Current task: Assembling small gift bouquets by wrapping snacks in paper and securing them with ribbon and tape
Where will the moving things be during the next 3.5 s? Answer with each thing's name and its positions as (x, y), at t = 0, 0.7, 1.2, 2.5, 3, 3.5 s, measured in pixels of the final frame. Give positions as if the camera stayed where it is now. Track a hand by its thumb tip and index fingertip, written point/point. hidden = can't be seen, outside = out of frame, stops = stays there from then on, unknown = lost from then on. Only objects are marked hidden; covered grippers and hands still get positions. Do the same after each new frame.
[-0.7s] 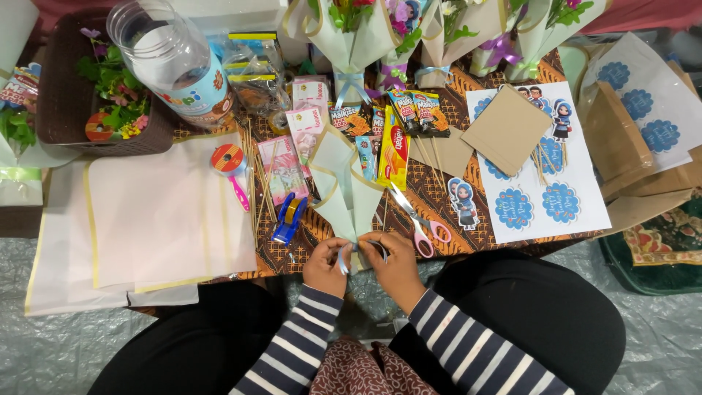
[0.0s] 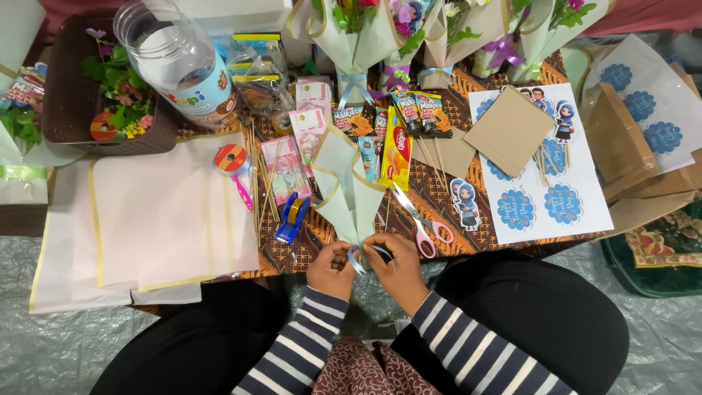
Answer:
left hand: (356, 253)/(351, 248) (354, 248)/(354, 245) (347, 251)/(347, 251) (353, 255)/(338, 245) (344, 252)/(334, 242) (353, 252)/(341, 240)
right hand: (365, 246)/(364, 242) (363, 251)/(363, 239) (369, 244)/(364, 241) (367, 247)/(379, 237) (370, 246)/(386, 228) (374, 250)/(392, 228)

